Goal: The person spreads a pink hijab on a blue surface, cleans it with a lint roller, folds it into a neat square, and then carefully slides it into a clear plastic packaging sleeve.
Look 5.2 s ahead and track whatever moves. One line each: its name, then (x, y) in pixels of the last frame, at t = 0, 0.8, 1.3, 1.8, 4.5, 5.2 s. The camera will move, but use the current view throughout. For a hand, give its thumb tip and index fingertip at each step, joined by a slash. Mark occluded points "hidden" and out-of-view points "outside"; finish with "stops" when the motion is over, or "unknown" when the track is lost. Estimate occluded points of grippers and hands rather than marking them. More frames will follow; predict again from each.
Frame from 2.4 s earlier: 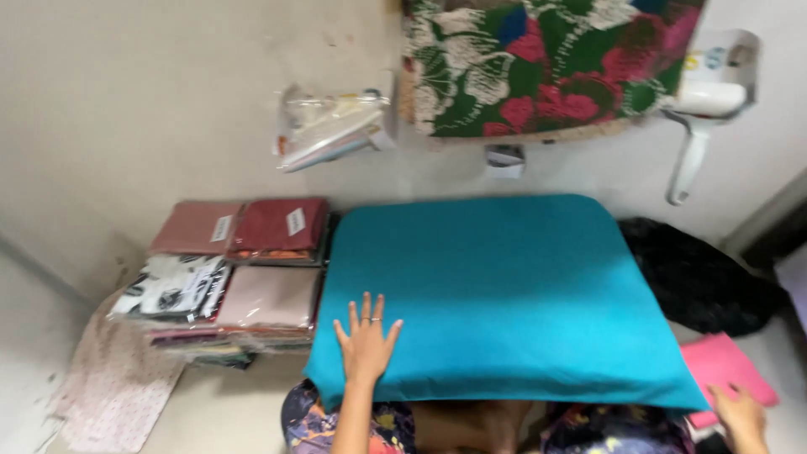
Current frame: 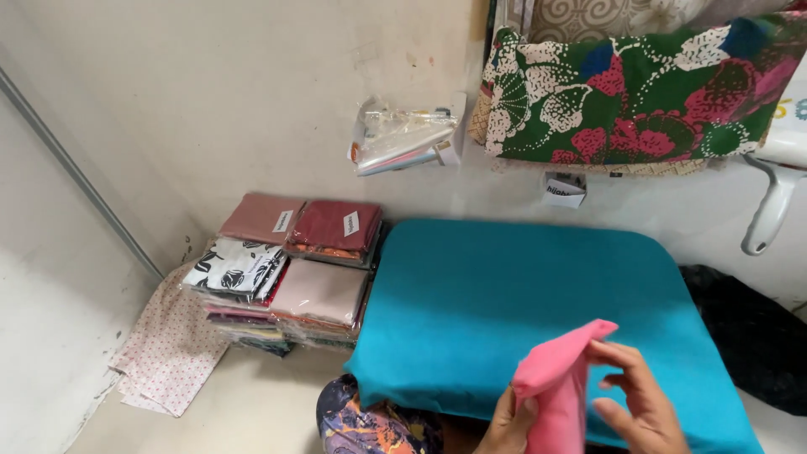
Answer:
pink hijab: (557, 385) (547, 420) (551, 442) (548, 441) (526, 348) (530, 321)
left hand: (536, 399)/(564, 360) (532, 389)/(543, 405) (540, 419)/(539, 402) (422, 418)/(461, 390) (371, 432)/(378, 397) (434, 298)/(425, 276)
right hand: (602, 399)/(596, 350) (561, 402)/(541, 390) (566, 400)/(543, 403) (638, 402)/(641, 431) unknown

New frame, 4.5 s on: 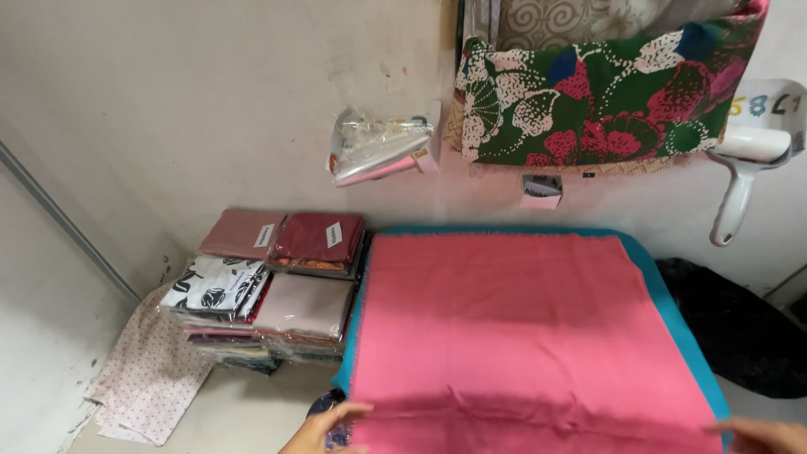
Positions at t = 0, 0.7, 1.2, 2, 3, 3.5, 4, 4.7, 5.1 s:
pink hijab: (520, 347) (522, 316) stops
white lint roller: (750, 155) (750, 155) (750, 155) (731, 162) (406, 239) (421, 262) (469, 225) (543, 226) (593, 275)
left hand: (370, 443)/(375, 407) (425, 303)/(415, 282) (427, 304)/(415, 283) (411, 298)/(401, 282) (400, 286)/(388, 271) (400, 284)/(397, 270) (427, 299)/(411, 278) stops

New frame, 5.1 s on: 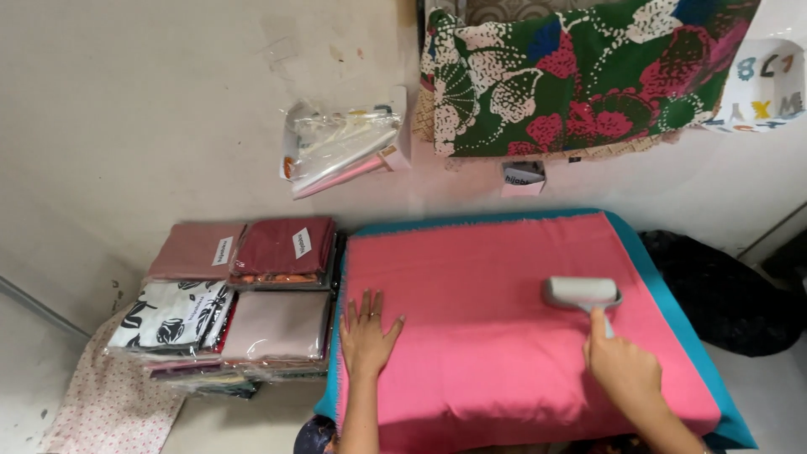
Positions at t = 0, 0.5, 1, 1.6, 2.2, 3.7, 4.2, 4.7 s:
white lint roller: (584, 295) (602, 224) (637, 330) (554, 241) (373, 279) (634, 319) (679, 230) (722, 144)
left hand: (403, 317)/(378, 292) (400, 318)/(378, 293) (401, 319)/(378, 293) (371, 311)/(346, 288) (363, 314)/(342, 289) (395, 317)/(376, 293) (393, 317)/(375, 293) (393, 308)/(377, 291)
right hand: (592, 343)/(599, 305) (608, 258)/(608, 235) (641, 389)/(654, 348) (580, 280)/(574, 250) (410, 308)/(392, 287) (655, 355)/(665, 321) unknown

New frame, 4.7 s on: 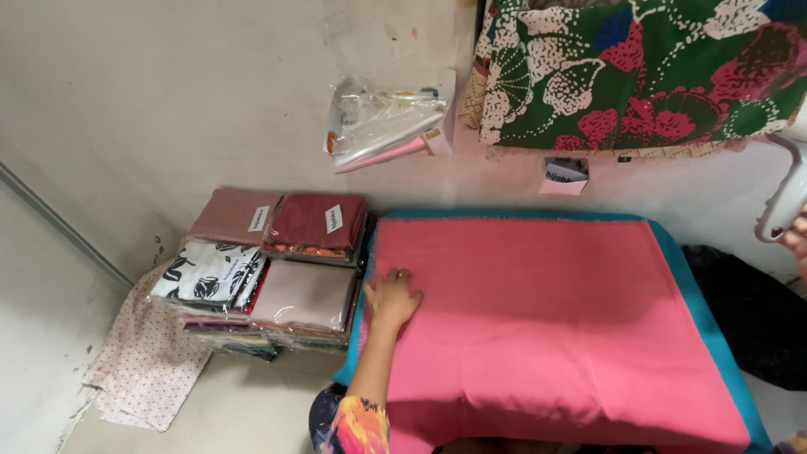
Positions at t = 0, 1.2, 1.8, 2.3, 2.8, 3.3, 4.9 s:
pink hijab: (532, 325) (539, 353) (547, 375) (544, 383) (542, 381) (531, 380) (544, 441)
left hand: (422, 292)/(408, 274) (458, 261)/(462, 257) (412, 393)/(414, 394) (379, 335)/(358, 321) (383, 322)/(368, 321) (383, 323)/(387, 325) (257, 370)/(259, 363)
right hand: outside/(776, 200) (678, 310)/(656, 305) (749, 378)/(740, 369) (686, 331)/(680, 310) (708, 366)/(715, 348) (703, 355)/(697, 328) unknown

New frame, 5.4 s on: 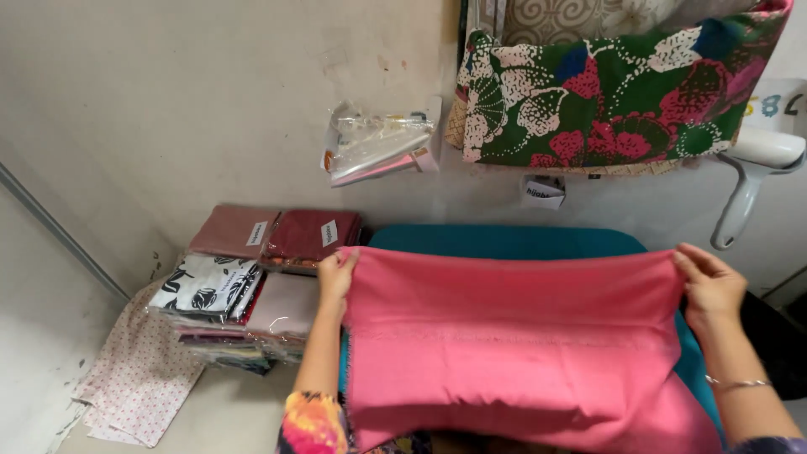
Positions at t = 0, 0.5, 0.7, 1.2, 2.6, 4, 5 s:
white lint roller: (762, 159) (762, 159) (762, 159) (762, 159) (762, 159) (762, 159) (615, 208)
left hand: (355, 250)/(341, 269) (379, 293)/(361, 273) (375, 311)/(362, 285) (358, 408)/(332, 404) (370, 309)/(373, 311) (417, 298)/(405, 279) (379, 287)/(369, 269)
right hand: (676, 252)/(685, 244) (623, 300)/(625, 270) (640, 302)/(645, 282) (686, 407)/(705, 420) (643, 315)/(622, 296) (476, 303)/(480, 279) (636, 283)/(663, 245)

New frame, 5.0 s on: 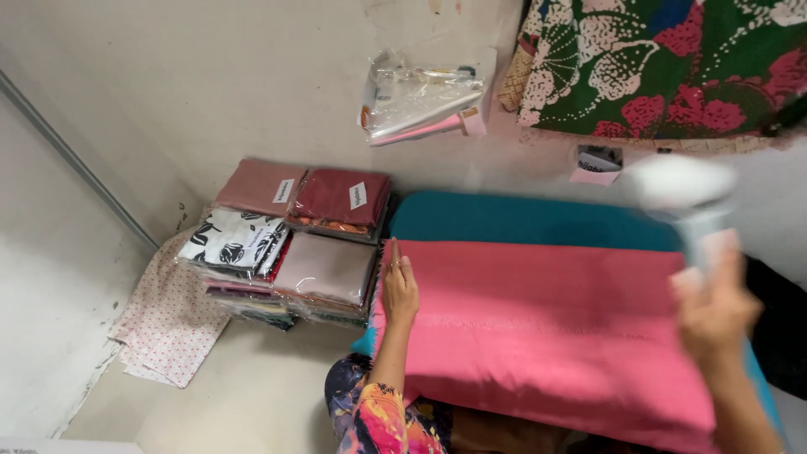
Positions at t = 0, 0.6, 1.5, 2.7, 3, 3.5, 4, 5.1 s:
white lint roller: (683, 192) (442, 250) (672, 267) (710, 337) (542, 313) (453, 259) (420, 247) (587, 264)
left hand: (404, 258)/(393, 238) (411, 259)/(403, 237) (445, 275)/(422, 248) (438, 274)/(419, 248) (428, 267)/(413, 246) (399, 263)/(394, 237) (379, 267)/(374, 243) (454, 288)/(426, 250)
right hand: (688, 275)/(729, 236) (461, 294)/(454, 262) (674, 308)/(685, 283) (717, 393)/(731, 360) (560, 362)/(559, 329) (470, 300)/(462, 273) (441, 283)/(433, 253) (595, 311)/(600, 277)

